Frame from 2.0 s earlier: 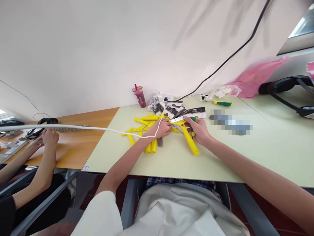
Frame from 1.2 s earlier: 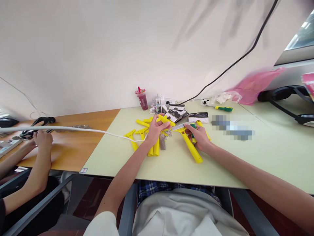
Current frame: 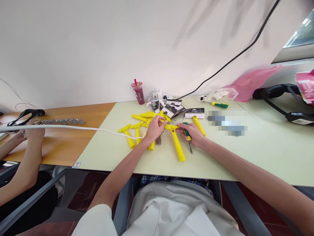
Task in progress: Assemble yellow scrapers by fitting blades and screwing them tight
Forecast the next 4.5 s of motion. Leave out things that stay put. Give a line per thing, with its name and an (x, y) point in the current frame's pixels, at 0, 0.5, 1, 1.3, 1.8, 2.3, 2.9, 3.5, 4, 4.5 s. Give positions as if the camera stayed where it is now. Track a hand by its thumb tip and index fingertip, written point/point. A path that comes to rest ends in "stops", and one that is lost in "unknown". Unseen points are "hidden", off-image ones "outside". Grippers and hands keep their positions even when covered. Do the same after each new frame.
yellow blade clamp plate: (161, 121) (164, 126) (168, 126) (171, 126) stops
left hand: (166, 121)/(164, 121) (170, 123)/(164, 129) (172, 125)/(166, 131) (176, 128)/(171, 128) (171, 123)/(169, 128) (173, 124)/(170, 127) (173, 124)/(171, 125) (174, 124)/(174, 124) (174, 127)/(177, 122) (176, 130)/(176, 123)

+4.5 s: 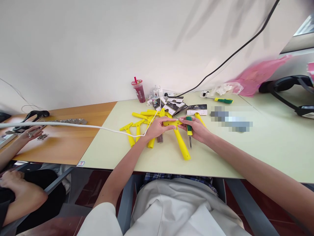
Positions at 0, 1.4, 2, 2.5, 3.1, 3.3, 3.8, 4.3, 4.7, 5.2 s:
yellow scraper body: (181, 140) (181, 138) (184, 138) (183, 140) (191, 135) (194, 133) (193, 133) (192, 134) stops
green and yellow screwdriver: (189, 128) (191, 133) (191, 132) (191, 135) (195, 130) stops
yellow blade clamp plate: (172, 123) (176, 120) (177, 119) (177, 121) (185, 117) (187, 115) (188, 115) (184, 117) (183, 120) (183, 117)
left hand: (178, 127)/(178, 121) (175, 120)/(174, 118) (177, 121)/(173, 120) (176, 122)/(174, 120) (165, 132)/(164, 131) (169, 130)/(168, 129) (179, 125)/(179, 127) (170, 114)/(169, 116) (177, 122)/(178, 123) (173, 120)/(176, 116)
right hand: (177, 119)/(180, 119) (176, 124)/(179, 124) (176, 122)/(180, 125) (174, 123)/(177, 129) unknown

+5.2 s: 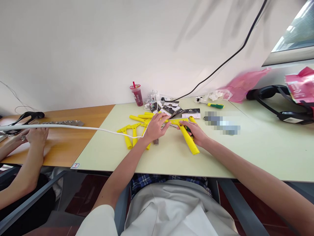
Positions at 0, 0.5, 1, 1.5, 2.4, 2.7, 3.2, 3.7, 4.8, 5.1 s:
yellow scraper body: (187, 138) (186, 138) (185, 139) (184, 140) (184, 141) (182, 141) (182, 136) (182, 138) (186, 135) (189, 131)
green and yellow screwdriver: (189, 132) (190, 135) (189, 135) (188, 136) (188, 138) (187, 135) (186, 131) (186, 132) (190, 129) (195, 125)
yellow blade clamp plate: (178, 121) (179, 120) (177, 121) (175, 124) (177, 125) (180, 124) (177, 126) (177, 126) (183, 121) (189, 116)
left hand: (169, 123)/(172, 119) (164, 128)/(164, 129) (165, 128)/(165, 128) (166, 127)/(166, 128) (171, 120)/(171, 121) (177, 125)/(179, 126) (173, 130)/(180, 126) (176, 132)/(180, 127) (182, 131)/(186, 120) (188, 125)/(192, 115)
right hand: (178, 122)/(180, 126) (178, 121)/(182, 126) (177, 122)/(182, 127) (174, 124)/(178, 129) (174, 125)/(176, 132) (174, 126)/(177, 134) (174, 125)/(179, 134) (176, 124)/(180, 136) (181, 119)/(185, 130) (185, 116)/(188, 126)

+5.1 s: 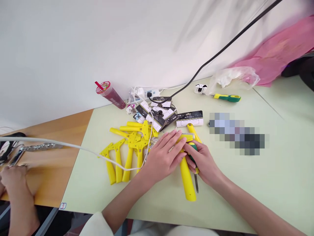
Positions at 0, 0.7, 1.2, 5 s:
yellow scraper body: (185, 169) (186, 165) (186, 153) (162, 158)
green and yellow screwdriver: (193, 157) (196, 155) (199, 156) hidden
yellow blade clamp plate: (184, 138) (182, 133) (187, 131) hidden
left hand: (183, 154)/(189, 138) (186, 154)/(190, 135) (188, 152)/(193, 131) (167, 153)/(165, 135)
right hand: (177, 142)/(184, 152) (182, 143)/(184, 146) (187, 142)/(184, 144) unknown

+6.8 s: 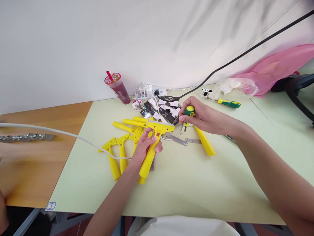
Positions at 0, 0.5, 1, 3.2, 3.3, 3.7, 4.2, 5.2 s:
yellow scraper body: (152, 149) (157, 152) (158, 152) (158, 154) (158, 154) (158, 153) (159, 156) (160, 157)
green and yellow screwdriver: (188, 115) (187, 114) (214, 103) hidden hidden (189, 118) (186, 124) (188, 127)
left hand: (159, 137)/(153, 130) (162, 138)/(157, 133) (163, 140)/(158, 134) (165, 141)/(159, 137) (166, 141)/(159, 137) (165, 139)/(159, 135) (168, 141)/(160, 137) (170, 142)/(161, 135)
right hand: (177, 118)/(184, 113) (177, 118)/(182, 113) (203, 110)/(211, 100) unknown

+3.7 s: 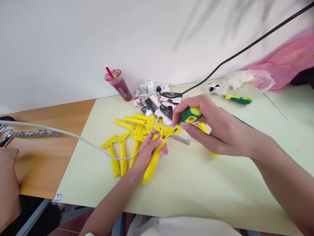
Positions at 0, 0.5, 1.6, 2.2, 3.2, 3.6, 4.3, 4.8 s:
yellow scraper body: (157, 153) (158, 155) (159, 157) (154, 158) stops
green and yellow screwdriver: (189, 116) (185, 123) (187, 126) (185, 125) (179, 124) (181, 125) (184, 124) (185, 123)
left hand: (165, 139)/(159, 133) (167, 141)/(160, 135) (169, 142)/(161, 134) (163, 143)/(155, 134) (166, 145)/(159, 137) (166, 145)/(158, 136) stops
right hand: (185, 129)/(174, 117) (177, 136)/(167, 122) (185, 135)/(166, 120) (180, 131)/(170, 123) (175, 135)/(167, 123) (174, 135)/(170, 124) (176, 134)/(173, 126) (176, 132)/(175, 122)

